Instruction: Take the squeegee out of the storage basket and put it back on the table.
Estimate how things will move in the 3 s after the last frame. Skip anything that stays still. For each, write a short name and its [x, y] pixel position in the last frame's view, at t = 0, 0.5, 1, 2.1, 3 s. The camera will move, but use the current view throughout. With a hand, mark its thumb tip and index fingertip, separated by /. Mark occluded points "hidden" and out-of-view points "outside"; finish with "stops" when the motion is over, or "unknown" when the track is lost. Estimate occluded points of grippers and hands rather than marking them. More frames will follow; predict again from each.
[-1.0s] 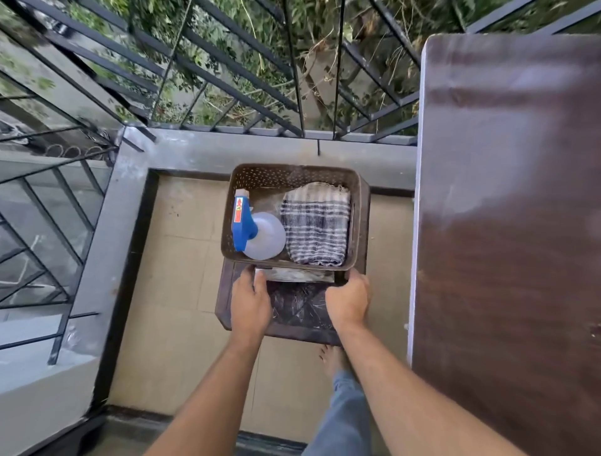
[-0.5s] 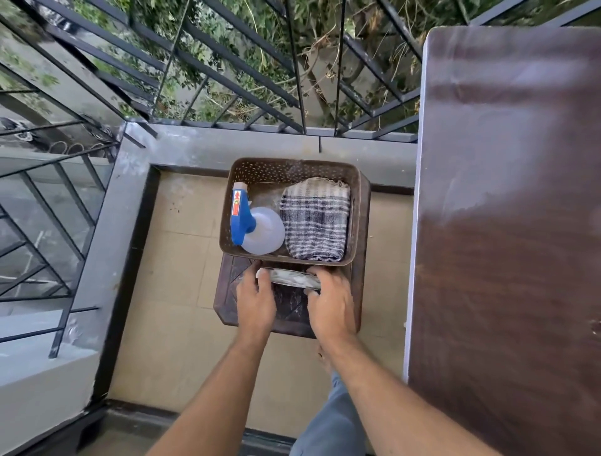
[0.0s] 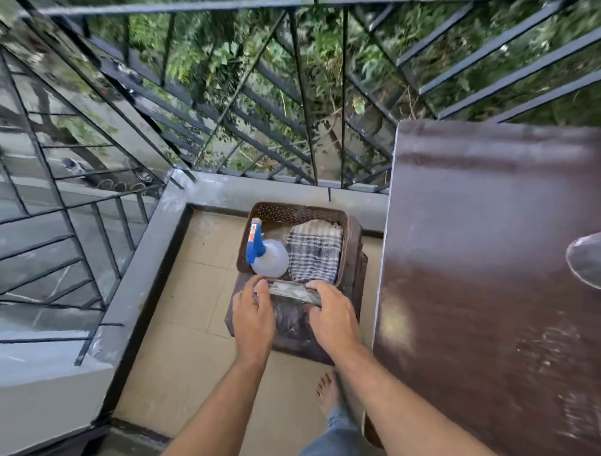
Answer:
flat metal napkin holder with white napkins: [291, 293] [358, 238] [594, 190] outside outside
left hand: [260, 282]/[266, 275] [305, 215]/[311, 217] [572, 144]/[515, 172] outside outside
right hand: [318, 308]/[306, 284] [394, 262]/[378, 227] outside outside outside

